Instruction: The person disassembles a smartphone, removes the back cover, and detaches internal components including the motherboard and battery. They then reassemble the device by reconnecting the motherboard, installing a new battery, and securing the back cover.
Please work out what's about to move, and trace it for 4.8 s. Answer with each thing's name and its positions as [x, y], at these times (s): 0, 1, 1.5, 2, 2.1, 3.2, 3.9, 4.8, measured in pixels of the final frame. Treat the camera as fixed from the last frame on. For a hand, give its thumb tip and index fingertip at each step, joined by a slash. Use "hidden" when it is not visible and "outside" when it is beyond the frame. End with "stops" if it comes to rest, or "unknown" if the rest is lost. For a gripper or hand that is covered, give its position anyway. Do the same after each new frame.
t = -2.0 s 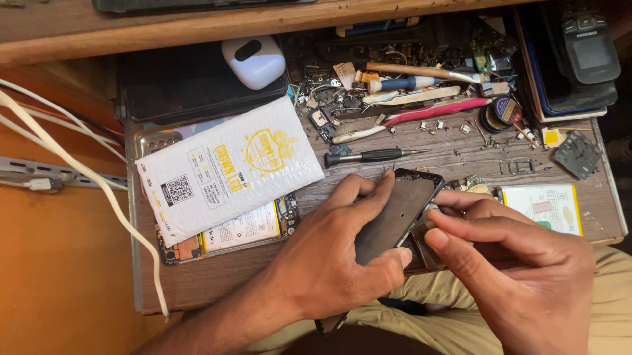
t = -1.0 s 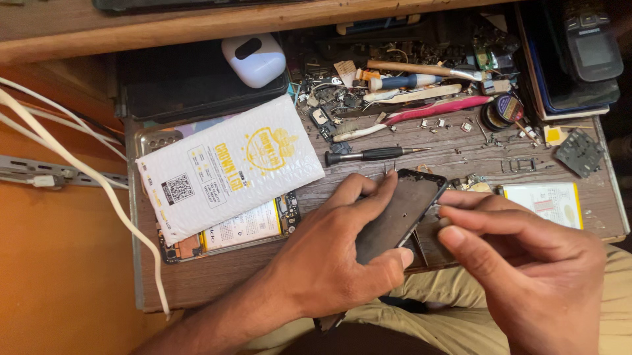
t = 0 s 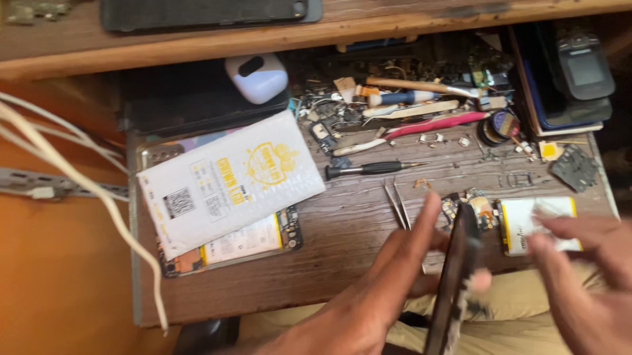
smartphone mid-frame chassis: [454, 281] [519, 197] [586, 212] outside outside stops
white Crown LCD padded envelope: [231, 183] [280, 155] [294, 163] [306, 169] [309, 171] [422, 160] [372, 206] [389, 129]
black replacement screen with gold logo: hidden hidden hidden hidden hidden [528, 208] [465, 201] [473, 183]
thin silver metal blade: [544, 210] hidden hidden hidden hidden [580, 222] stops
left hand: outside/[426, 200] [300, 213]/[272, 78] [255, 121]/[272, 63] [277, 184]/[298, 101] [296, 202]/[323, 93] [435, 256]/[588, 104] [388, 292]/[520, 134] [400, 254]/outside

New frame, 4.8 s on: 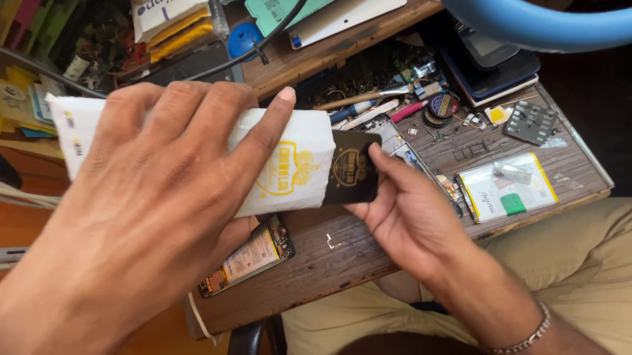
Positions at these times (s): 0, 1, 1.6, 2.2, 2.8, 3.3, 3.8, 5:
white Crown LCD padded envelope: [197, 160] [264, 207] [240, 213] [235, 219] stops
black replacement screen with gold logo: [350, 168] [306, 185] hidden hidden hidden hidden hidden hidden
left hand: [241, 222]/[281, 93] [280, 248]/[248, 156] [258, 240]/[224, 169] [309, 257]/[302, 227] [326, 249]/[314, 237] [329, 251]/[317, 230] [327, 253]/[311, 222] [400, 203]/[363, 160]
right hand: [377, 146]/[348, 144] [328, 177]/[318, 162] [337, 253]/[336, 239] [352, 245]/[345, 231] [366, 254]/[361, 234] [346, 249]/[341, 229] [334, 244]/[334, 236] [449, 151]/[448, 147]

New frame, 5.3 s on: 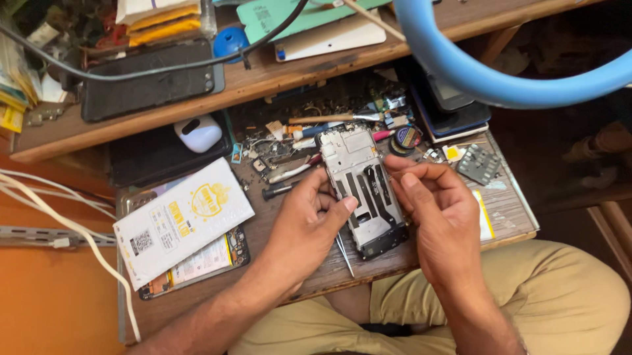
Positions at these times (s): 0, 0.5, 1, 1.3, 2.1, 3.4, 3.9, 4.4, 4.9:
smartphone mid-frame chassis: [363, 189] [337, 212] [280, 234] [276, 224] [282, 226] [279, 229] [279, 230] [284, 226] [290, 224]
small gold flex cable: hidden hidden [277, 220] [289, 215] [313, 235] [302, 238] [302, 242] [300, 245] [299, 248]
left hand: [358, 203]/[354, 179] [320, 232]/[326, 217] [274, 252]/[255, 196] [277, 252]/[258, 196] [275, 259]/[269, 193] [271, 262]/[265, 192] [268, 265]/[262, 195] [263, 258]/[269, 193] [263, 259]/[277, 200]
right hand: [411, 177]/[407, 173] [399, 203]/[394, 196] [298, 212]/[293, 209] [309, 215]/[302, 211] [333, 238]/[329, 231] [325, 245]/[320, 236] [321, 248]/[319, 236] [319, 251]/[321, 236] [315, 254]/[317, 230]

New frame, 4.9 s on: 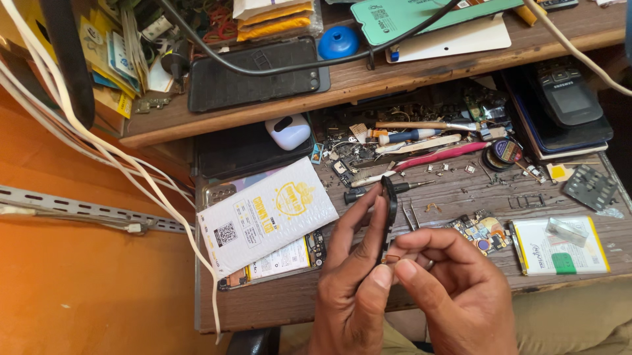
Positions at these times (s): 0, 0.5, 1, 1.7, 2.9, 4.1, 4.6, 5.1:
smartphone mid-frame chassis: [387, 232] [398, 240] [389, 306] [376, 328] [387, 325] [399, 324] stops
small gold flex cable: [391, 257] [404, 249] [401, 272] [398, 275] [406, 275] [416, 277] [414, 279] [416, 283]
left hand: [381, 268]/[385, 207] [388, 281]/[393, 215] [383, 273]/[431, 258] [383, 276]/[419, 287] [394, 270]/[430, 298] [400, 275]/[440, 297] [398, 278]/[441, 300] [402, 285]/[445, 310]
right hand: [406, 266]/[406, 240] [409, 270]/[415, 247] [425, 276]/[413, 258] [413, 296]/[399, 274] [419, 288]/[411, 268] [431, 282]/[429, 259] [429, 285]/[422, 263] [432, 290]/[421, 259]

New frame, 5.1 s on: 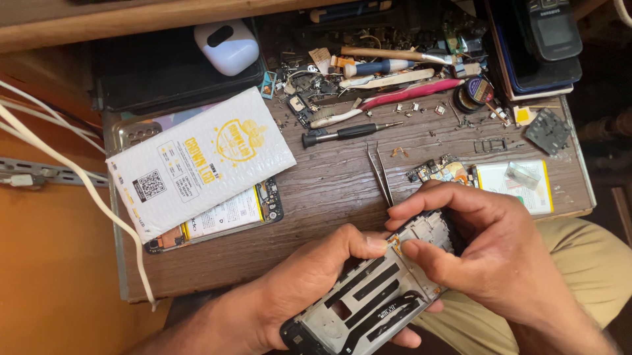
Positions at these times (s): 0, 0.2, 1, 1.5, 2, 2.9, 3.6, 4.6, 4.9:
small gold flex cable: [393, 242] [393, 241] [394, 243] [393, 244] [393, 246] [393, 248] [394, 254] stops
left hand: [377, 245]/[422, 269] [379, 245]/[422, 269] [377, 246]/[422, 263] [375, 249]/[416, 265] [381, 249]/[419, 268] [380, 253]/[424, 267] [381, 256]/[424, 274] stops
right hand: [412, 249]/[400, 214] [410, 252]/[399, 215] [407, 254]/[395, 215] [406, 255]/[394, 218] [403, 257]/[400, 223] [404, 254]/[393, 223] [406, 258]/[397, 222] [410, 266]/[398, 213] [409, 268]/[401, 211]

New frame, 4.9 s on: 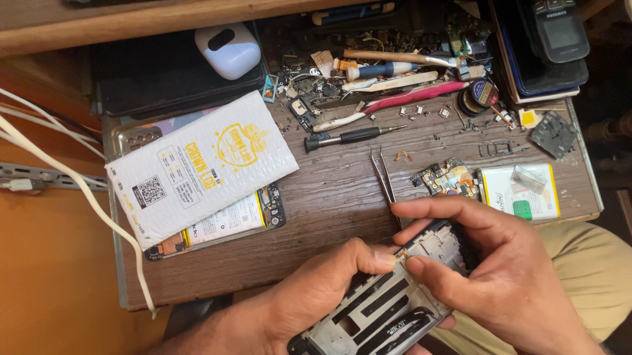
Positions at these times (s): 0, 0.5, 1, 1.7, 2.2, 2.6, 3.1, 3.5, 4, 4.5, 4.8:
smartphone mid-frame chassis: [383, 299] [385, 301] [428, 333] [435, 354] outside outside outside outside outside outside [428, 354]
small gold flex cable: [402, 255] [403, 258] [424, 299] [425, 326] [427, 327] [426, 329] [426, 336] [423, 335] [419, 331] stops
left hand: [383, 260]/[437, 273] [387, 263]/[435, 275] [402, 306]/[454, 315] [406, 324]/outside [410, 326]/outside [409, 330]/outside [410, 340]/outside [408, 341]/outside [402, 335]/outside [402, 329]/outside [403, 326]/outside
right hand: [415, 269]/[406, 211] [416, 273]/[404, 216] [446, 308]/[425, 246] [443, 337]/[423, 266] [443, 337]/[420, 267] [441, 340]/[421, 269] [439, 348]/[413, 276] [436, 346]/[412, 279] [433, 341]/[411, 291] [434, 339]/[405, 276] [441, 330]/[410, 271]

